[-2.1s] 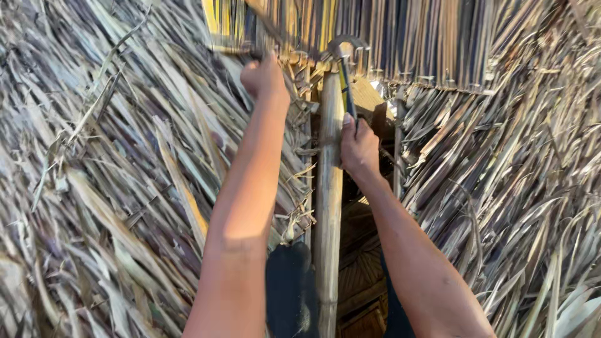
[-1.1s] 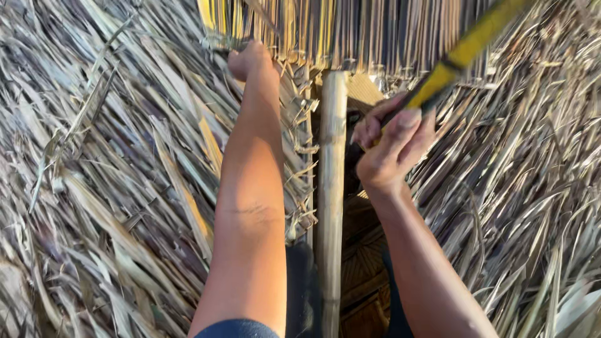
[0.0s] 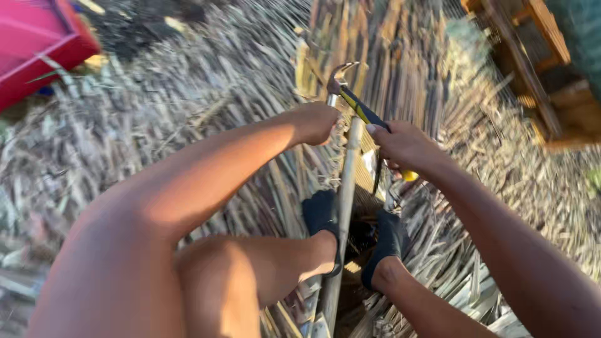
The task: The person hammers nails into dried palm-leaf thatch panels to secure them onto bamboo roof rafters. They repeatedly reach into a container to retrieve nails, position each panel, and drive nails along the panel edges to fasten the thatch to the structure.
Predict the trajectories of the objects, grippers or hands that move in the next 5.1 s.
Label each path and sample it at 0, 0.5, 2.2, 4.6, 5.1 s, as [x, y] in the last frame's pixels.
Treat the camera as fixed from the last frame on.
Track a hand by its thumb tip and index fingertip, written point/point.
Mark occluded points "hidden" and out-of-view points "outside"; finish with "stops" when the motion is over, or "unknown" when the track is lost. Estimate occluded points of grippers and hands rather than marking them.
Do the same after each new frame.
claw hammer with yellow and black handle: [362, 111] [153, 271] outside hidden hidden
left hand: [325, 128]/[329, 118] [86, 320]/[86, 322] outside [456, 212]/[449, 204] [423, 203]/[414, 197]
right hand: [370, 126]/[383, 147] [225, 316]/[264, 316] [78, 304]/[66, 306] unknown

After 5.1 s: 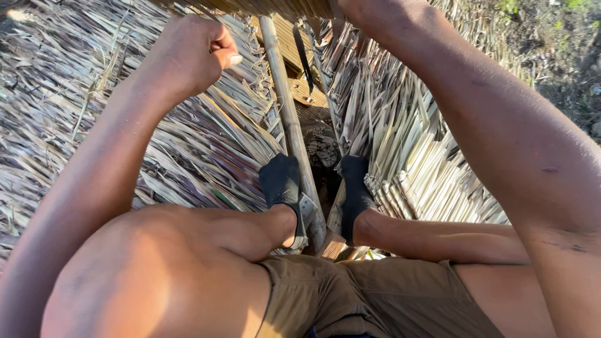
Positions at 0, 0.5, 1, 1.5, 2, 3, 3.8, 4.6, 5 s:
claw hammer with yellow and black handle: hidden outside [342, 4] [344, 39] [344, 10] [350, 7] [346, 20] [346, 25] [335, 8]
yellow-green striped thatch panel: hidden outside [281, 20] outside outside outside stops
left hand: [234, 56]/[227, 55] [183, 53]/[184, 49] [285, 42]/[285, 40] [273, 12]/[272, 10] [288, 27]/[289, 27] [328, 21]/[329, 18] [329, 19]/[327, 16] [307, 35]/[304, 43] [309, 31]/[307, 41]

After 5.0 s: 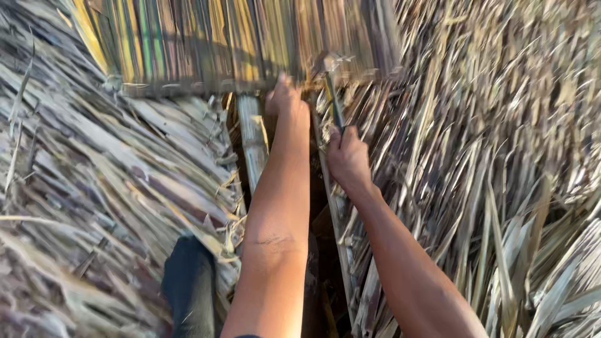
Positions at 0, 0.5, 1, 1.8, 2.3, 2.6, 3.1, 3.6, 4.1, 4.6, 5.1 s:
claw hammer with yellow and black handle: [334, 101] [336, 73] [323, 101] outside outside outside outside outside [271, 95] [263, 72] [240, 59]
left hand: [280, 79]/[278, 92] [279, 81]/[278, 90] [278, 92]/[281, 93] outside outside outside outside outside [199, 78]/[200, 77] [213, 67]/[214, 65] [206, 62]/[204, 58]
right hand: [338, 120]/[344, 136] [342, 116]/[346, 132] [330, 126]/[338, 139] outside outside outside outside outside [284, 134]/[294, 149] [276, 107]/[285, 132] [260, 102]/[280, 126]

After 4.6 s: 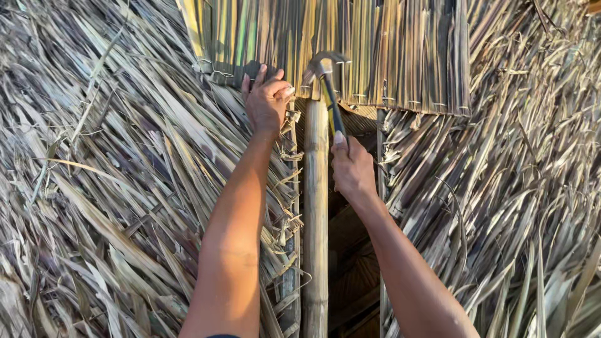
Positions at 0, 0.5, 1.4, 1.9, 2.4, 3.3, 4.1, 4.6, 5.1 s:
claw hammer with yellow and black handle: [332, 103] [317, 90] [335, 103] [317, 105] [324, 92] [303, 260] outside outside outside
left hand: [285, 86]/[287, 84] [282, 80]/[282, 77] [252, 69]/[245, 74] [246, 67]/[244, 74] [248, 70]/[245, 74] [277, 179]/[272, 177] outside outside outside
right hand: [336, 134]/[335, 155] [325, 128]/[333, 149] [338, 130]/[340, 154] [321, 129]/[327, 142] [337, 125]/[334, 140] [303, 284]/[317, 295] outside outside outside

